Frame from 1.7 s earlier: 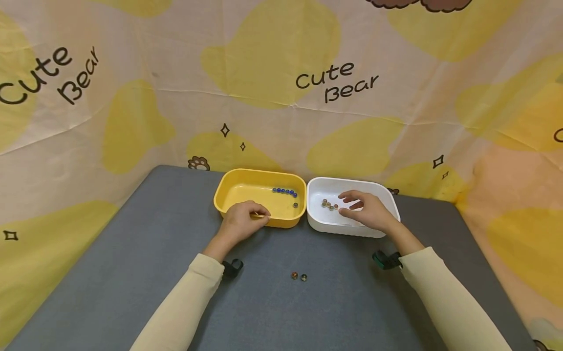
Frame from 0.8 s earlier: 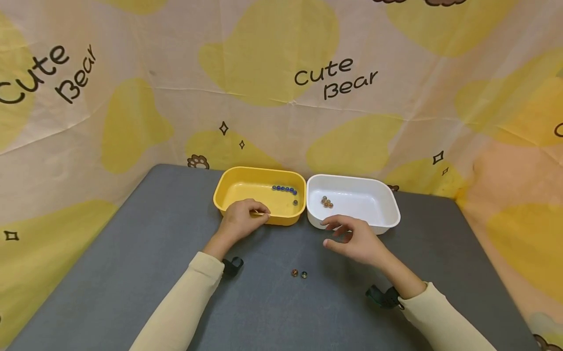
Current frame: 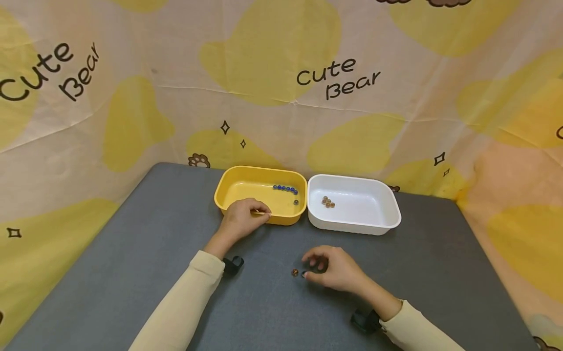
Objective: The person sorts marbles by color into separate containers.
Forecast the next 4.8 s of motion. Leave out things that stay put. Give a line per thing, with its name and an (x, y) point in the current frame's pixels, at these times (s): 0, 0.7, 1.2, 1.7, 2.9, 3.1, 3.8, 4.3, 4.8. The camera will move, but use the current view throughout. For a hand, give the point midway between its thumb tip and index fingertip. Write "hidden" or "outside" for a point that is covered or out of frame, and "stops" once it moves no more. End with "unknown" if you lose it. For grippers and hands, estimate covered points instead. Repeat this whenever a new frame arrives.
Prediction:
greenish amber glass marble: (304, 274) (304, 274) (304, 274) (305, 273) (320, 242) (321, 234) (334, 206) (342, 196) (341, 195)
right hand: (301, 270) (301, 275) (301, 276) (301, 276) (316, 245) (319, 238) (331, 207) (338, 197) (337, 195)

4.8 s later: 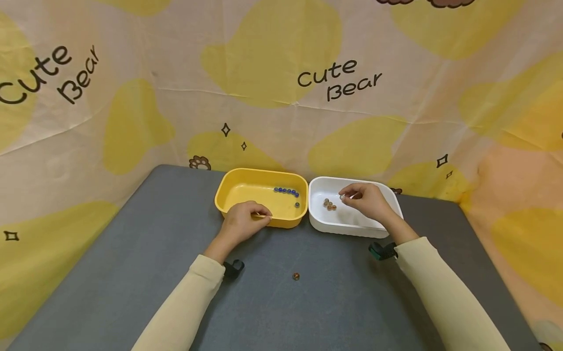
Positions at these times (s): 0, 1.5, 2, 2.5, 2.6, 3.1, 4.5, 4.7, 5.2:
right hand: (339, 198) (337, 203) (337, 203) (338, 199) (338, 199) (338, 204) (295, 265) (292, 272) (292, 276)

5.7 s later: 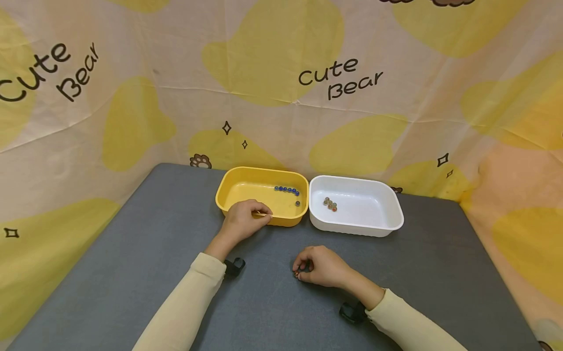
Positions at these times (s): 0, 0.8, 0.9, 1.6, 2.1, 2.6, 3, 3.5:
brown amber glass marble: (296, 275) (301, 264) (303, 261) (319, 230) (334, 209) (341, 205) (341, 205) hidden
right hand: (293, 276) (298, 265) (300, 261) (317, 231) (332, 211) (338, 205) (338, 205) unknown

